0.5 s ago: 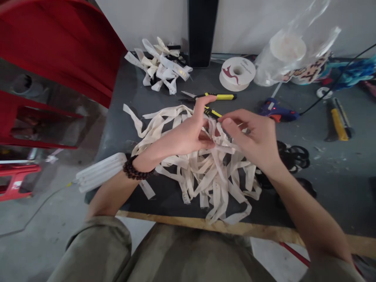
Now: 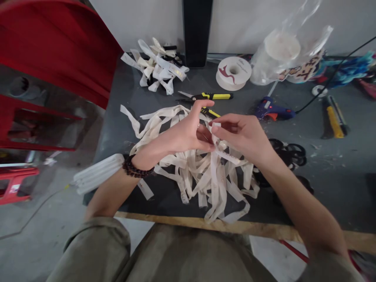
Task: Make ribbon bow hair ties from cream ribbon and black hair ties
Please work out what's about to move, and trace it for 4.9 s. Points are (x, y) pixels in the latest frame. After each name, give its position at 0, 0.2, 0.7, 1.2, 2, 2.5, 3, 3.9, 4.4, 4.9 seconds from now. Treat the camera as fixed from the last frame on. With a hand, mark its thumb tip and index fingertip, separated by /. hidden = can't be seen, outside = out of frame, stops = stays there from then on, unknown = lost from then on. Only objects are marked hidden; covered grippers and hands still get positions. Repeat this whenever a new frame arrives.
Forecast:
cream ribbon strip: (216, 144) (219, 141) (218, 140) (221, 131) (221, 129) (220, 143) (218, 127) (219, 136) (219, 146) (222, 140)
left hand: (216, 151)/(215, 107) (216, 147)/(218, 113) (219, 148)/(218, 142) (224, 134)/(220, 135) (226, 130)/(220, 128) (227, 146)/(218, 148) (223, 116)/(221, 127) (222, 134)/(214, 129) (226, 151)/(216, 153) (224, 139)/(217, 139)
right hand: (212, 128)/(211, 125) (218, 120)/(219, 122) (216, 121)/(217, 122) (228, 109)/(221, 119) (233, 113)/(231, 112) (214, 123)/(220, 133) (223, 118)/(224, 125) (229, 113)/(226, 111) (214, 133)/(213, 130) (228, 109)/(221, 119)

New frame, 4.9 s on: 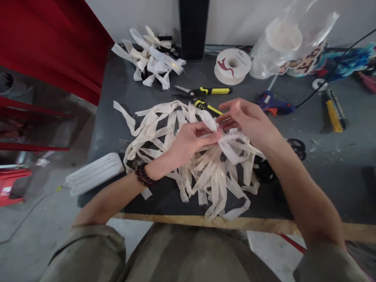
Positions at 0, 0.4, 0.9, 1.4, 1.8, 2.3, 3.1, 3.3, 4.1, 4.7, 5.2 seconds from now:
cream ribbon strip: (222, 136) (207, 124) (210, 136) (210, 140) (212, 140) (210, 141) (212, 140) (209, 135) (210, 133) (210, 133) (205, 124)
left hand: (224, 136)/(217, 136) (210, 125)/(201, 121) (206, 133)/(206, 130) (209, 140)/(199, 140) (211, 144)/(199, 143) (207, 144)/(195, 140) (205, 142)/(201, 133) (203, 136)/(201, 125) (201, 130)/(200, 128) (201, 135)/(199, 136) (195, 127)/(196, 127)
right hand: (228, 104)/(221, 115) (215, 118)/(211, 113) (208, 131)/(211, 137) (207, 135)/(206, 131) (205, 133)/(208, 134) (209, 134)/(207, 133) (207, 135)/(209, 134) (206, 135)/(210, 124) (204, 135)/(213, 119) (202, 136)/(214, 119) (208, 132)/(211, 128)

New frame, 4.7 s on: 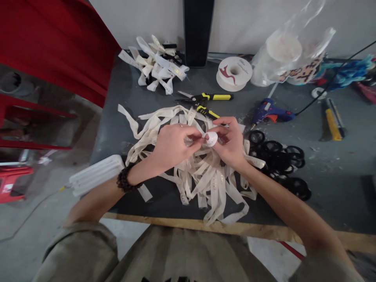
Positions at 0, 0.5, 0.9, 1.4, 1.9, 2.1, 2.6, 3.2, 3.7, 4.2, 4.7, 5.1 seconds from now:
cream ribbon strip: (210, 139) (206, 129) (208, 129) (210, 128) (208, 128) (210, 128) (207, 129) (203, 127) (205, 129) (205, 131) stops
left hand: (201, 140)/(200, 141) (196, 131)/(197, 132) (200, 135)/(202, 134) (206, 134)/(206, 136) (202, 133)/(202, 135) (201, 132)/(205, 126) (207, 137)/(200, 138) (199, 132)/(197, 130) (203, 134)/(201, 133) (204, 141)/(200, 139) (204, 143)/(196, 143) (202, 142)/(194, 134)
right hand: (203, 141)/(214, 125) (208, 137)/(212, 134) (204, 140)/(207, 138) (207, 135)/(207, 132) (207, 132)/(206, 133) (207, 133)/(206, 134) (206, 134)/(206, 135) (200, 138)/(203, 136) (202, 139)/(206, 139) (203, 139)/(205, 139) (204, 139)/(206, 142) (203, 141)/(207, 144)

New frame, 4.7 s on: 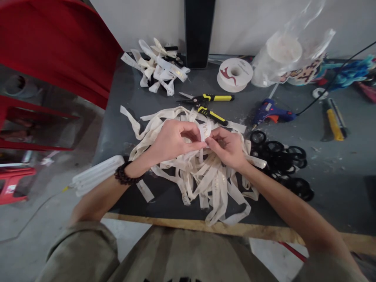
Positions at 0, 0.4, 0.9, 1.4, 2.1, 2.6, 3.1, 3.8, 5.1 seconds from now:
cream ribbon strip: (205, 132) (205, 132) (202, 134) (198, 137) (203, 130) (205, 131) (207, 132) stops
left hand: (206, 143)/(198, 144) (203, 143)/(196, 135) (195, 143)/(201, 122) (198, 137)/(205, 121) (202, 140)/(200, 123) (201, 144)/(202, 116) (202, 140)/(203, 116) (203, 138)/(204, 134) (203, 137)/(204, 130)
right hand: (206, 139)/(207, 142) (205, 141)/(209, 144) (204, 141)/(206, 144) (202, 144)/(203, 145) (204, 142)/(206, 136) (202, 140)/(204, 140) (206, 139)/(217, 135) (204, 139)/(217, 134) (206, 137)/(220, 134)

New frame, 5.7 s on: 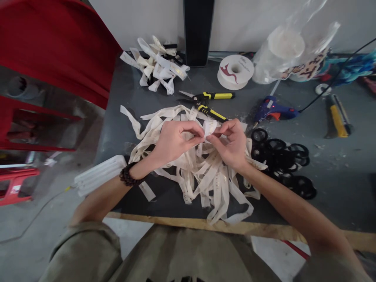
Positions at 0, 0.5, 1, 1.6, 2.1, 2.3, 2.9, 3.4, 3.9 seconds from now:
cream ribbon strip: (209, 129) (208, 129) (207, 130) (210, 133) (208, 128) (206, 136) (203, 146) (203, 142) (203, 143)
left hand: (203, 138)/(203, 139) (198, 137)/(196, 133) (198, 136)/(201, 110) (204, 135)/(214, 117) (200, 130)/(199, 116) (197, 136)/(201, 121) (208, 139)/(208, 129) (205, 139)/(203, 126) (196, 134)/(203, 129)
right hand: (207, 136)/(221, 132) (205, 138)/(220, 132) (204, 137)/(214, 134) (204, 140)/(220, 122) (216, 129)/(230, 117) (241, 122)/(236, 116) (205, 146)/(206, 145) (202, 142)/(207, 142) (202, 144)/(204, 144)

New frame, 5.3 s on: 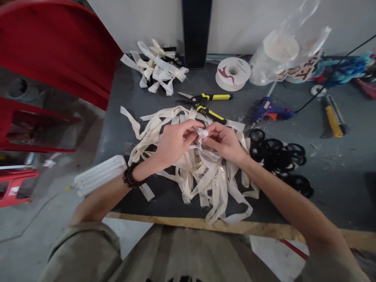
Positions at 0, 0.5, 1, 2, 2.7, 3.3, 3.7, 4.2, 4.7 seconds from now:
cream ribbon strip: (203, 139) (204, 132) (204, 131) (206, 131) (206, 130) (203, 132) (201, 133) stops
left hand: (194, 134)/(204, 128) (198, 132)/(199, 117) (201, 136)/(199, 125) (198, 135)/(204, 132) (199, 137)/(201, 138) (200, 138)/(198, 139) (199, 139)/(194, 132) (198, 138)/(192, 129) (200, 137)/(194, 123)
right hand: (201, 140)/(206, 136) (204, 134)/(210, 132) (205, 133)/(213, 130) (203, 137)/(213, 132) (204, 135)/(212, 129) (203, 137)/(209, 130) (203, 137)/(204, 135) stops

